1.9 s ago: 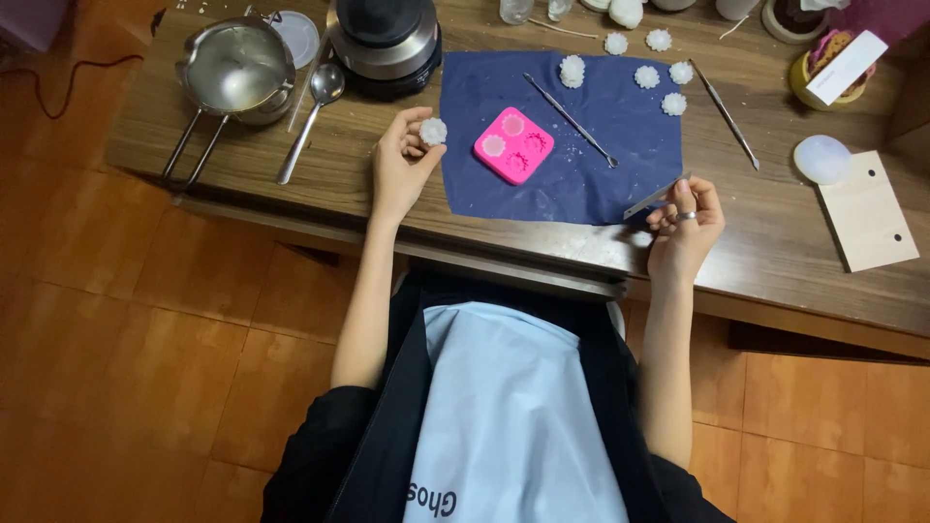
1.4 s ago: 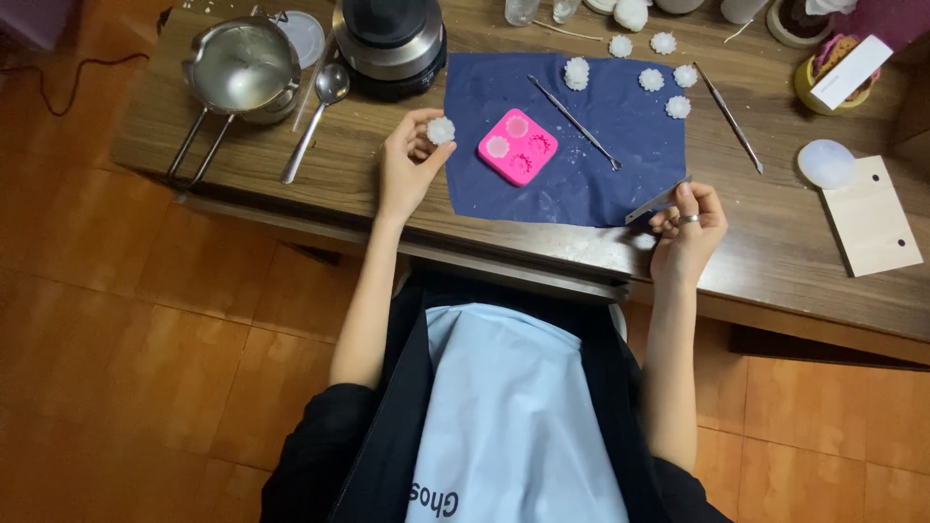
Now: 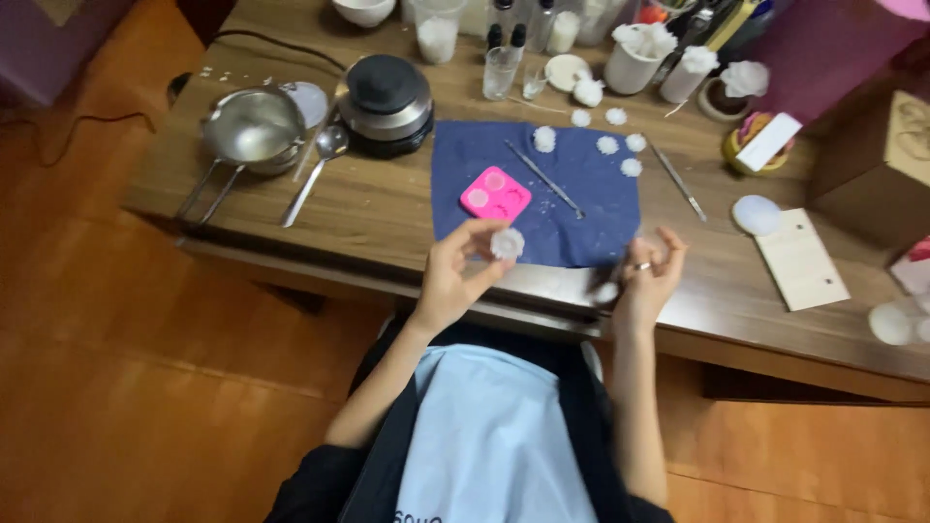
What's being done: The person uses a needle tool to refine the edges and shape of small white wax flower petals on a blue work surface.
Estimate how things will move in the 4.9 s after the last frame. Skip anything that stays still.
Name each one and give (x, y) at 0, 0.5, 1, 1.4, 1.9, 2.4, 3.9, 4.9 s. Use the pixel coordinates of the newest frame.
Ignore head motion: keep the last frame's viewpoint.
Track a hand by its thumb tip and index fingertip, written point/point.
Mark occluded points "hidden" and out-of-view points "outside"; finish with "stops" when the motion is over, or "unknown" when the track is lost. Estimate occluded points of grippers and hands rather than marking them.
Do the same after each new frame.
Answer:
white wax flower: (507, 244) (534, 288) (538, 303) (548, 322) (551, 328) (556, 328) (564, 311) (559, 183)
flat metal craft blade: (631, 256) (583, 300) (591, 303) (595, 307) (594, 311) (595, 318) (586, 295) (596, 192)
left hand: (517, 264)/(507, 221) (535, 303)/(531, 267) (542, 306)/(540, 286) (554, 321)/(548, 306) (554, 327)/(553, 312) (554, 327)/(555, 312) (564, 308)/(576, 292) (569, 204)/(563, 161)
right hand: (638, 240)/(660, 234) (586, 289)/(588, 290) (598, 307)/(581, 304) (588, 328)/(590, 322) (589, 337)/(592, 326) (591, 341)/(596, 331) (589, 319)/(591, 309) (600, 194)/(600, 201)

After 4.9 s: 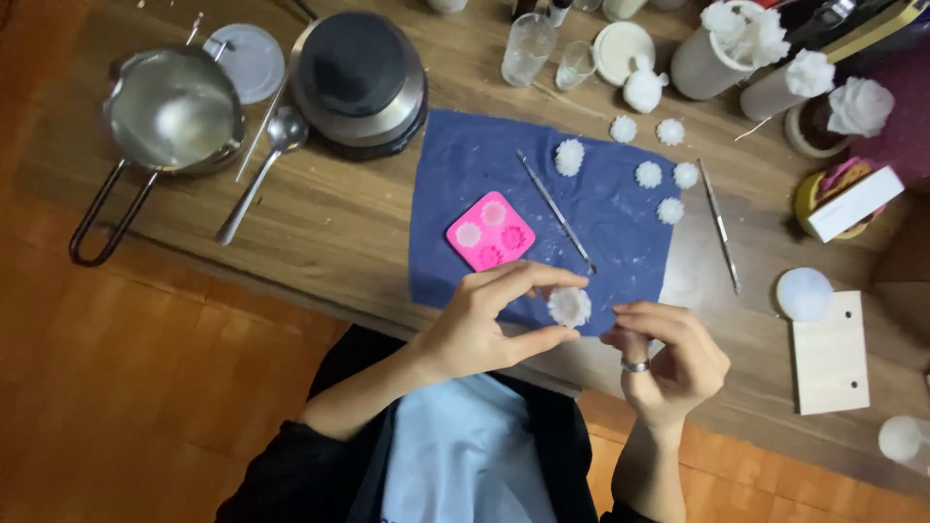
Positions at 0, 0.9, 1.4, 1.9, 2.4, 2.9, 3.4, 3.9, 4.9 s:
white wax flower: (570, 305) (600, 314) (597, 320) (602, 317) (602, 303) (557, 253) (540, 256) (579, 190) (560, 171)
flat metal craft blade: (616, 323) (628, 316) (624, 321) (628, 319) (632, 317) (611, 294) (593, 301) (593, 301) (585, 293)
left hand: (577, 333)/(581, 280) (610, 349)/(615, 291) (606, 358)/(611, 299) (609, 356)/(612, 298) (609, 338)/(613, 280) (565, 274)/(569, 229) (539, 266)/(552, 233) (580, 198)/(601, 168) (564, 189)/(572, 155)
right hand: (622, 315)/(619, 319) (622, 318)/(619, 314) (632, 328)/(625, 326) (627, 328)/(621, 324) (651, 315)/(644, 312) (612, 299)/(629, 278) (525, 354)/(530, 335) (536, 376)/(522, 367) (598, 319)/(601, 305)

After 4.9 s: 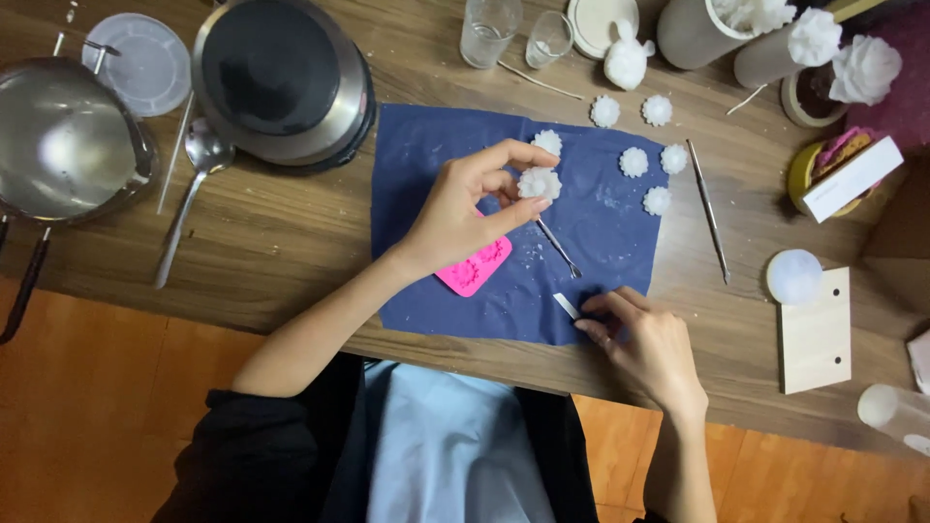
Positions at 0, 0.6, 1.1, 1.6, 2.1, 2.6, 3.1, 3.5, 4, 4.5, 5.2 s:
white wax flower: (539, 185) (550, 199) (586, 228) (584, 243) (581, 242) (583, 244) (582, 245) (582, 246) (583, 248) (586, 258) (587, 275)
flat metal craft blade: (573, 311) (649, 296) (661, 243) (637, 238) (635, 243) (637, 239) (637, 241) (636, 243) (637, 243) (636, 243) (624, 246)
left hand: (545, 206)/(553, 166) (556, 204)/(563, 168) (604, 239)/(606, 215) (595, 251)/(599, 237) (591, 248)/(597, 234) (592, 253)/(599, 237) (591, 252)/(599, 238) (589, 251)/(598, 239) (588, 249)/(598, 241) (596, 258)/(602, 258) (596, 276)/(599, 281)
right hand: (586, 325)/(589, 310) (641, 287)/(642, 291) (634, 245)/(640, 239) (616, 269)/(611, 270) (615, 275)/(611, 270) (615, 264)/(607, 266) (615, 265)/(608, 269) (615, 267)/(610, 272) (611, 272)/(605, 274) (609, 284)/(605, 278) (605, 293)/(603, 285)

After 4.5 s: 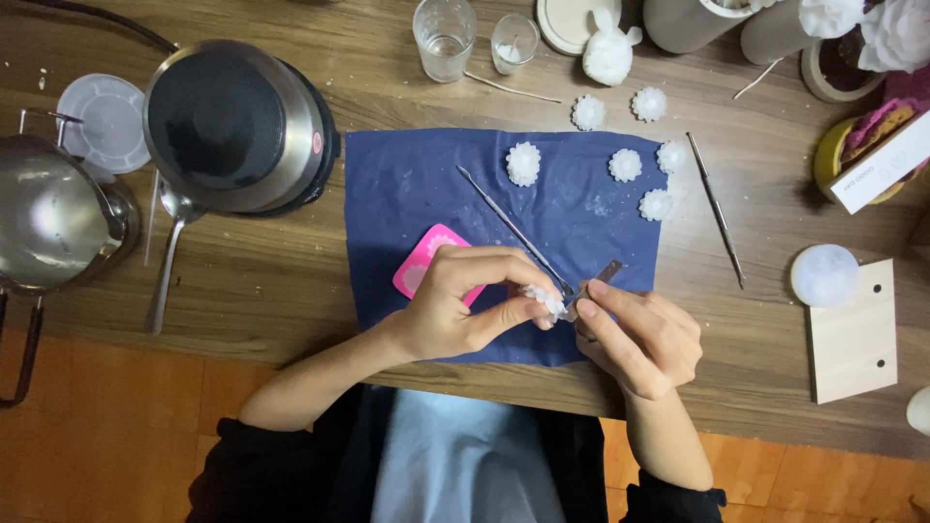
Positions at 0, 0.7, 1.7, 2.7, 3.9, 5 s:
flat metal craft blade: (593, 288) (584, 288) (566, 297) (564, 295) (560, 283) (568, 291)
left hand: (554, 301)/(561, 301) (559, 319)/(563, 324) (545, 294)/(563, 285) (547, 296)/(568, 286) (548, 297)/(557, 265) (549, 292)/(564, 270)
right hand: (586, 315)/(581, 309) (584, 322)/(580, 315) (565, 298)/(566, 290) (560, 303)/(561, 298) (558, 313)/(559, 297) (571, 295)/(573, 288)

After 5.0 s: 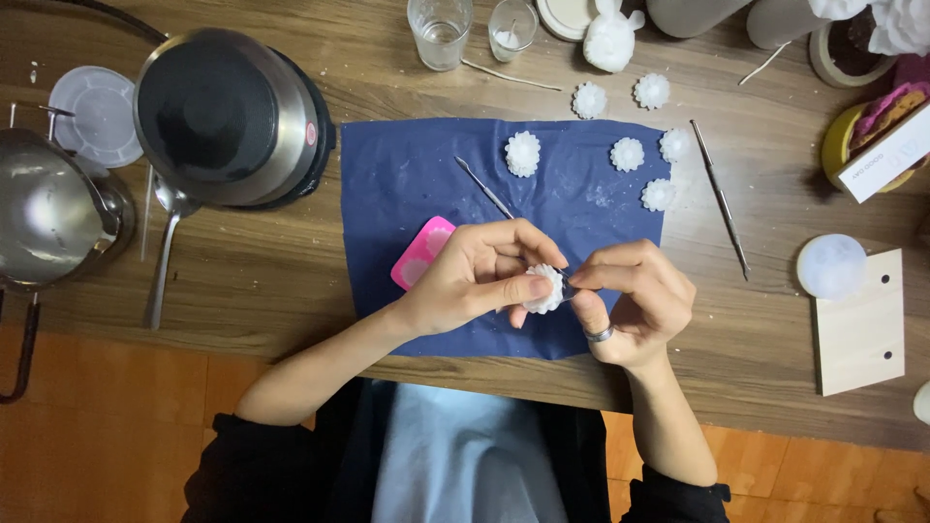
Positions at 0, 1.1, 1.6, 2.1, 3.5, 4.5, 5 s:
white wax flower: (543, 288) (542, 286) (543, 286) (538, 288) (547, 309) (541, 292) (548, 293)
flat metal craft blade: (567, 283) (561, 274) (562, 276) (582, 290) (584, 294) (602, 289) (601, 289)
left hand: (548, 285)/(563, 262) (545, 283)/(560, 263) (546, 284)/(558, 263) (554, 299)/(553, 281) (559, 322)/(567, 306) (555, 301)/(572, 295) (560, 303)/(568, 290)
right hand: (570, 288)/(572, 281) (555, 290)/(555, 285) (560, 290)/(561, 281) (585, 288)/(571, 297) (570, 305)/(571, 306) (593, 293)/(593, 299) (589, 287)/(587, 299)

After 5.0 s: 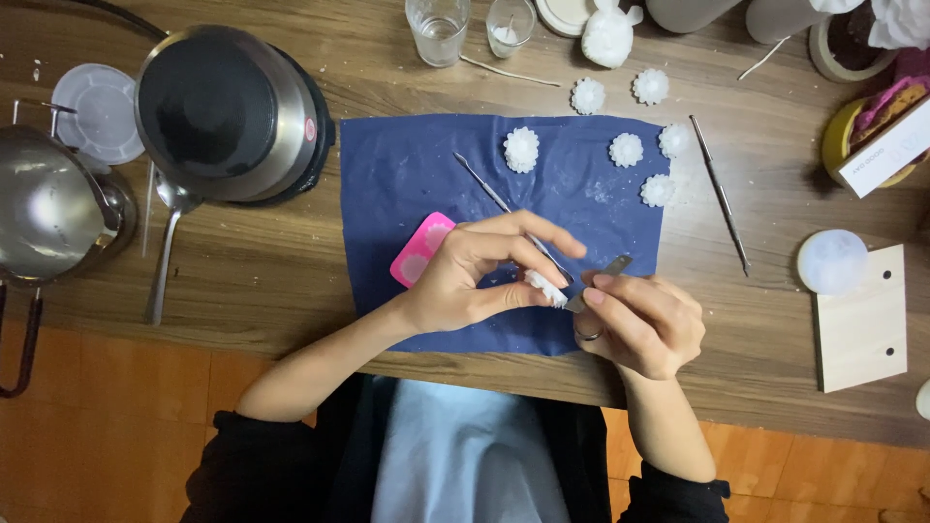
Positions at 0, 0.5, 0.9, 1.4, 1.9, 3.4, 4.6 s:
white wax flower: (545, 288) (541, 287) (542, 293) (548, 310) (549, 323) (544, 289) (548, 287)
flat metal craft blade: (599, 285) (596, 285) (594, 287) (590, 294) (580, 296) (565, 281) hidden
left hand: (557, 298)/(565, 284) (553, 295)/(562, 282) (552, 300)/(562, 288) (557, 313)/(566, 308) (559, 325)/(554, 329) (549, 285)/(568, 270) (550, 279)/(566, 259)
right hand: (587, 283)/(585, 294) (585, 288)/(585, 294) (587, 284)/(584, 298) (575, 301)/(569, 305) (570, 333)/(569, 316) (566, 281)/(565, 279) (554, 299)/(561, 305)

